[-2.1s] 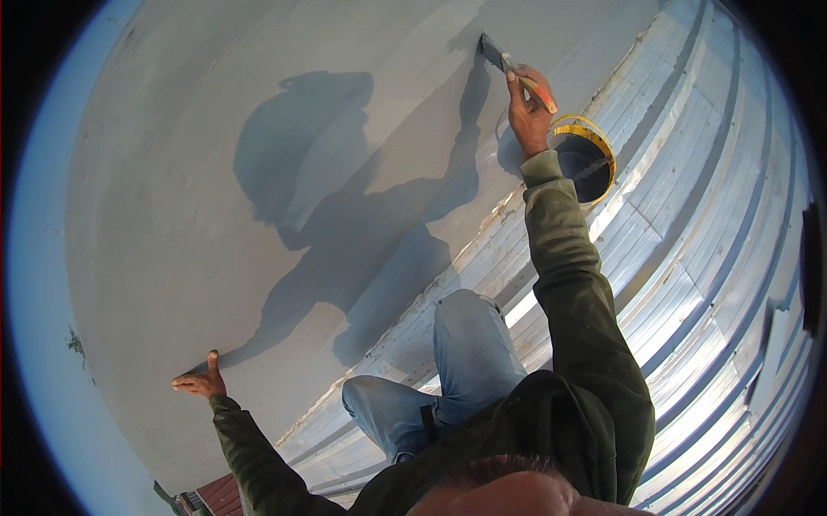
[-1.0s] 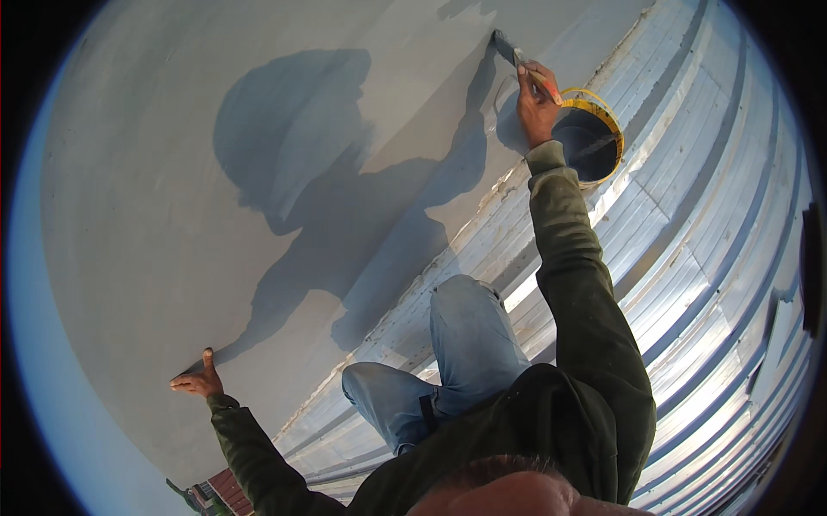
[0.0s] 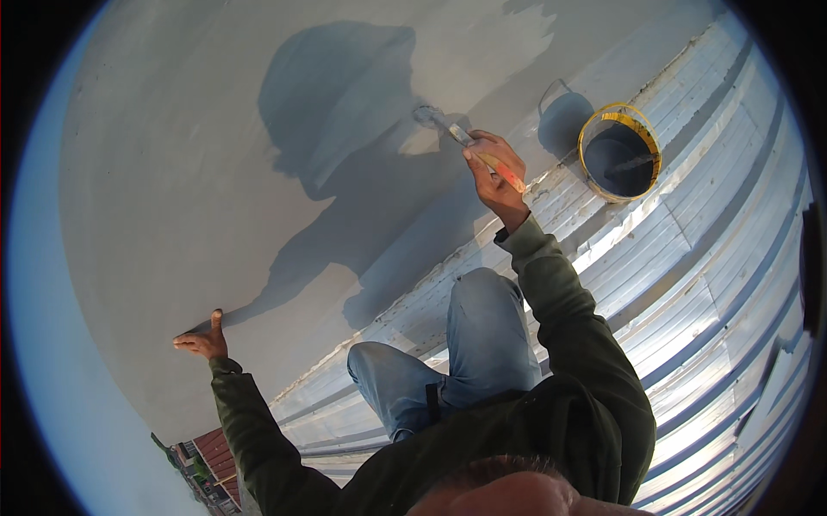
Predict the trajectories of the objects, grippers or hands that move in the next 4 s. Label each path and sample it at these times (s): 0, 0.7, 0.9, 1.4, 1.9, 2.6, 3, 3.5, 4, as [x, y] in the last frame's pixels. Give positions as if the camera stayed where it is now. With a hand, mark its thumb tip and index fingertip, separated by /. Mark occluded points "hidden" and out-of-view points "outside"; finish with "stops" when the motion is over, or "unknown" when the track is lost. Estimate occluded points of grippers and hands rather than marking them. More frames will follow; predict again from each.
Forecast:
paintbrush with an orange-red wooden handle: [472, 144] [510, 105] [396, 228] [406, 213] [384, 199] [344, 192] [554, 37] [525, 81] [480, 113]
right hand: [471, 155]/[473, 150] [493, 122]/[497, 116] [410, 226]/[407, 222] [417, 209]/[415, 204] [389, 210]/[383, 206] [355, 195]/[349, 188] [544, 47]/[550, 42] [531, 81]/[534, 76] [493, 107]/[494, 103]

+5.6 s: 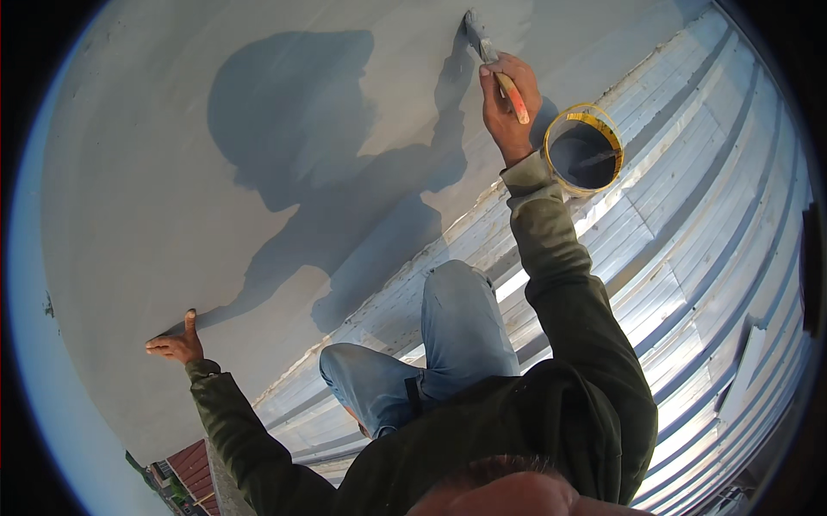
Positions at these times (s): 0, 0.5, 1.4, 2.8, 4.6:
paintbrush with an orange-red wooden handle: [495, 66] [572, 49] [600, 144] [623, 189] [511, 123]
right hand: [491, 74]/[497, 68] [559, 51]/[566, 46] [597, 142]/[600, 140] [631, 189]/[625, 186] [505, 124]/[510, 120]

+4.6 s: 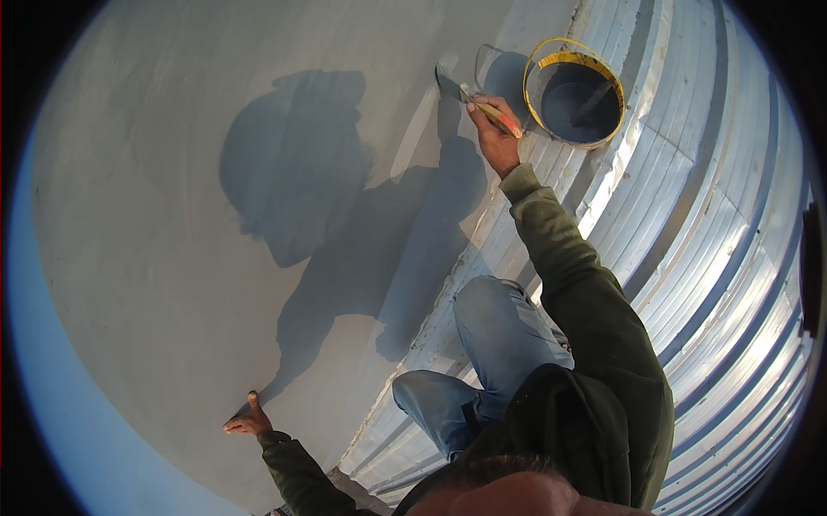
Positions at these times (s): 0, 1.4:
paintbrush with an orange-red wooden handle: [477, 104] [415, 208]
right hand: [471, 109]/[475, 102] [419, 217]/[417, 214]

